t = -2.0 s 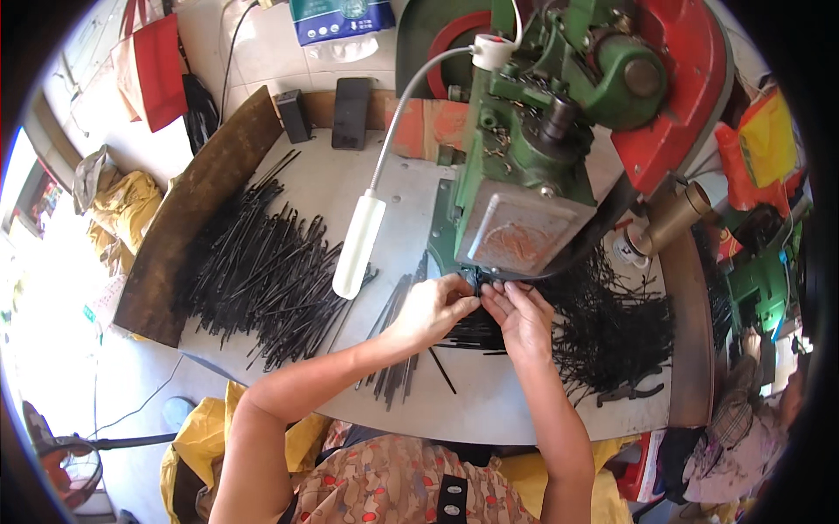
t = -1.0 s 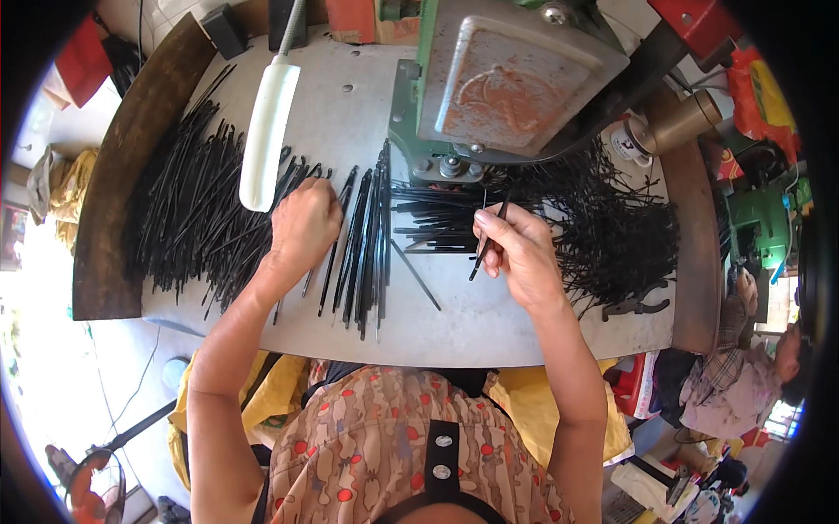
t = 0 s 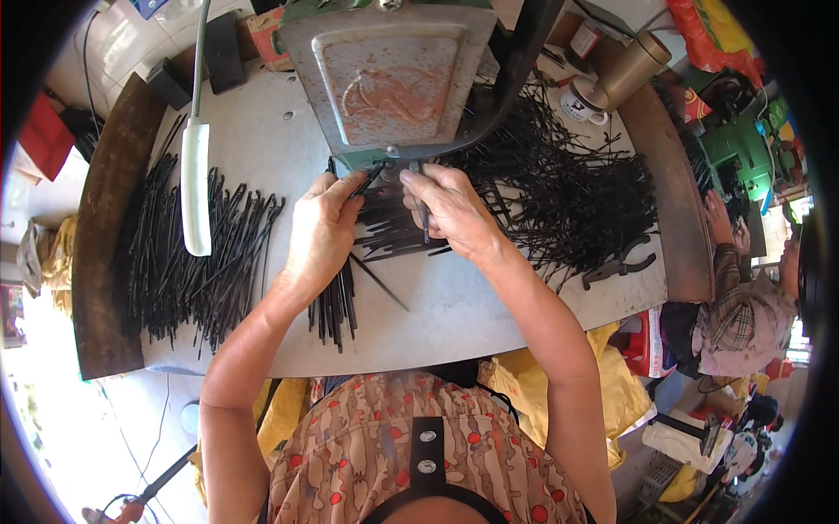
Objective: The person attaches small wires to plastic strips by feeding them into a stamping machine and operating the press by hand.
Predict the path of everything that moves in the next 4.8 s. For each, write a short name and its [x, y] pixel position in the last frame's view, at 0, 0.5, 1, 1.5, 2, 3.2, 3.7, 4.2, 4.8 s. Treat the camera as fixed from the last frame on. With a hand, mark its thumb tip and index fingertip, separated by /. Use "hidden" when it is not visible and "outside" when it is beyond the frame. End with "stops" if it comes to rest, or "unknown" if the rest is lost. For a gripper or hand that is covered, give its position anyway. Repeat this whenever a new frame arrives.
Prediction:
short black strip: [423, 210] [422, 206] [388, 201] [405, 162] [388, 161] [389, 164] [388, 163] [387, 164] [412, 183]
long black strip: [359, 186] [359, 187] [353, 251] [377, 166] [367, 162] [368, 165] [369, 164] [369, 165] [385, 185]
left hand: [356, 200]/[362, 174] [355, 199]/[363, 174] [362, 230]/[363, 244] [394, 226]/[390, 227] [354, 153]/[362, 164] [361, 156]/[372, 170] [362, 159]/[370, 169] [361, 162]/[369, 172] [355, 169]/[360, 176]
right hand: [404, 173]/[407, 192] [403, 173]/[409, 194] [384, 184]/[387, 202] [447, 150]/[433, 153] [441, 151]/[430, 152] [440, 148]/[431, 151] [440, 145]/[429, 149] [437, 146]/[427, 150] [531, 189]/[527, 178]

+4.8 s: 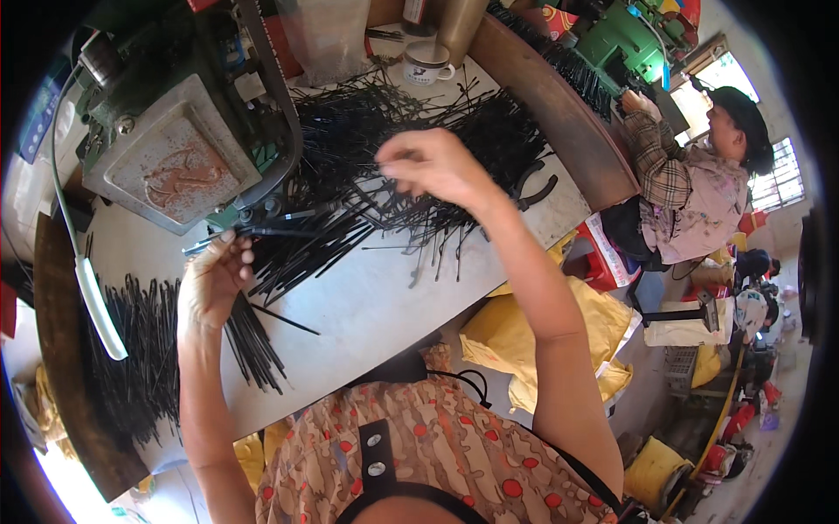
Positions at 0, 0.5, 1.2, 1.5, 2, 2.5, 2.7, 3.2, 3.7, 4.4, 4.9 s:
short black strip: [278, 219] [251, 310] [248, 321] [245, 323] [244, 317] [249, 318] [249, 317] [245, 323] [259, 318] [255, 321] hidden
long black strip: [256, 232] [238, 301] [262, 297] [260, 293] [260, 291] [264, 293] [264, 293] [243, 296] [251, 287] [246, 290] hidden
thin black wire: hidden hidden [332, 260] [326, 263] [322, 265] [319, 268] [318, 271] [314, 284] [290, 288] [266, 309] [190, 350]
left hand: [225, 230]/[232, 234] [238, 259]/[237, 253] [249, 251]/[246, 220] [246, 251]/[246, 220] [246, 251]/[244, 217] [249, 248]/[247, 215] [249, 248]/[248, 216] [249, 248]/[241, 245] [253, 230]/[242, 234] [249, 232]/[238, 236] [171, 311]/[156, 298]
right hand: [385, 173]/[381, 164] [415, 177]/[403, 165] [269, 214]/[272, 214] [259, 212]/[259, 221] [259, 213]/[261, 223] [258, 214]/[258, 222] [261, 214]/[269, 229] [268, 223]/[274, 236] [254, 218]/[258, 231] [274, 213]/[278, 223] [377, 183]/[377, 187]

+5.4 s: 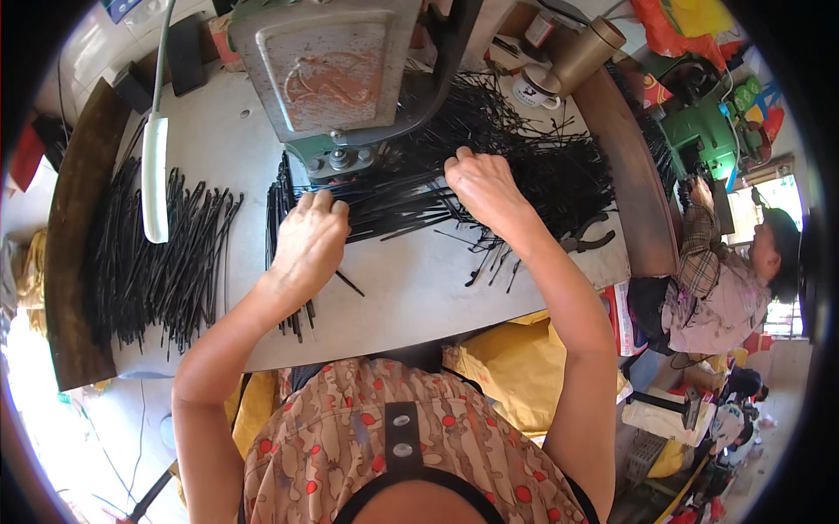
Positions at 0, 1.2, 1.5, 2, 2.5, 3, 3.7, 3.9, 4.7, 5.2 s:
short black strip: hidden [326, 167] [322, 165] [325, 165] [365, 193] [389, 186] [384, 148] [383, 147] [383, 145] [406, 179]
long black strip: hidden hidden hidden hidden hidden [272, 225] [316, 171] [317, 170] [320, 170] [287, 208]
left hand: [341, 229]/[336, 221] [317, 181]/[320, 165] [319, 180]/[320, 166] [321, 172]/[322, 157] [319, 206]/[315, 196] [271, 210]/[264, 218] [314, 181]/[314, 166] [316, 180]/[317, 166] [320, 176]/[322, 161] [293, 208]/[294, 221]
right hand: [468, 178]/[467, 173] [360, 167]/[359, 170] [359, 164]/[358, 168] [357, 163]/[355, 166] [355, 160]/[350, 174] [387, 155]/[383, 165] [383, 143]/[377, 142] [380, 141]/[374, 137] [380, 142]/[375, 134] [390, 171]/[390, 174]

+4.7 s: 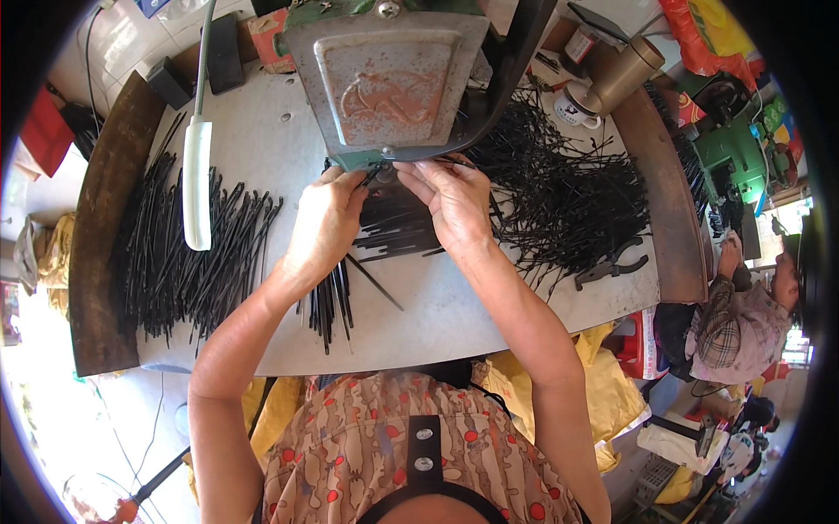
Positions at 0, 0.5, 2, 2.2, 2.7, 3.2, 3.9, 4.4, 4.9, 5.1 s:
short black strip: [427, 161] [450, 197] [410, 209] [409, 209] [411, 198] [394, 162] [391, 167] [386, 171] [399, 201] [359, 247]
long black strip: [363, 182] [328, 219] [372, 230] [371, 230] [385, 207] [361, 164] [367, 167] [358, 174] [379, 206] [365, 224]
left hand: [363, 188]/[365, 173] [334, 219]/[335, 232] [379, 245]/[367, 254] [378, 245]/[366, 250] [378, 238]/[369, 205] [364, 176]/[372, 198] [359, 160]/[369, 174] [348, 162]/[357, 169] [348, 171]/[357, 173] [344, 179]/[351, 180]
right hand: [424, 158]/[420, 149] [434, 188]/[433, 190] [419, 193]/[408, 194] [417, 192]/[408, 194] [425, 182]/[419, 184] [448, 150]/[438, 149] [446, 152]/[435, 151] [453, 160]/[443, 166] [539, 273]/[531, 264] [517, 293]/[515, 284]

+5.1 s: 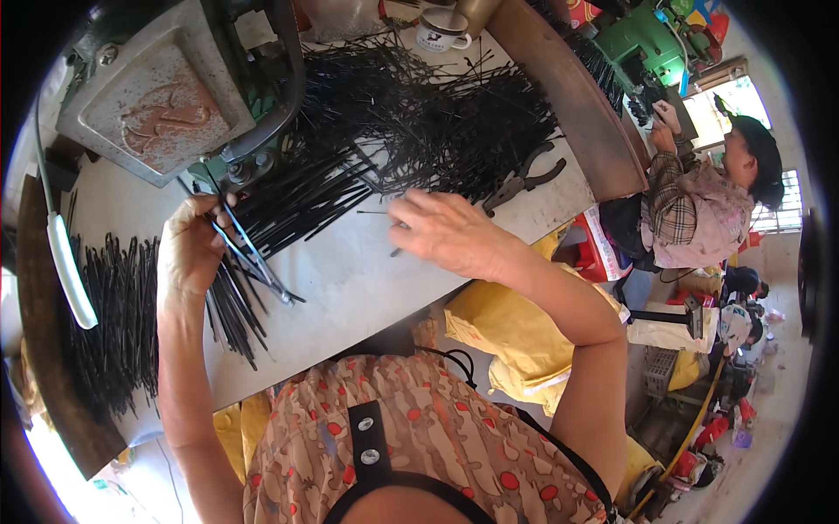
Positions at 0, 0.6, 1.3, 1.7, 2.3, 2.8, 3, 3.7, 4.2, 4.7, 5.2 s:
short black strip: [243, 257] [236, 290] [238, 298] [242, 290] [243, 293] [245, 291] [236, 295] [252, 274] [244, 287] hidden hidden
long black strip: [240, 232] [228, 270] [242, 259] [245, 254] [245, 254] [245, 253] [231, 259] [238, 248] [226, 258] hidden hidden
thin black wire: [383, 212] [361, 216] [330, 222] [326, 223] [320, 225] [313, 232] [305, 246] [263, 258] [232, 282] [155, 306] [155, 306]
left hand: [205, 197]/[212, 196] [225, 215]/[226, 194] [239, 211]/[236, 176] [243, 206]/[238, 170] [242, 206]/[237, 172] [242, 206]/[238, 180] [239, 205]/[229, 200] [242, 185]/[224, 187] [235, 188]/[219, 187] [172, 259]/[167, 238] [274, 293]/[284, 279]
right hand: [421, 242]/[415, 234] [283, 213]/[276, 197] [254, 171]/[259, 184] unknown

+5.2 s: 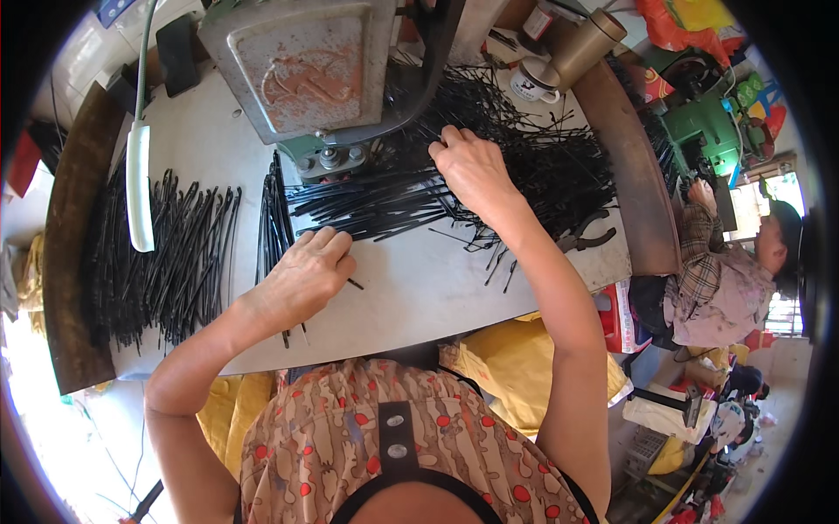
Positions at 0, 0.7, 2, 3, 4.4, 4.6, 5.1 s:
short black strip: [337, 269] [307, 171] [308, 163] [356, 187] [370, 143] stops
left hand: [327, 279]/[341, 269] [310, 179]/[314, 168] [309, 171]/[311, 158] [335, 201]/[334, 189] [310, 181]/[308, 159] stops
right hand: [449, 161]/[447, 157] [393, 177]/[389, 168] [345, 162]/[342, 167] [338, 165]/[336, 175] [374, 138]/[368, 134] stops

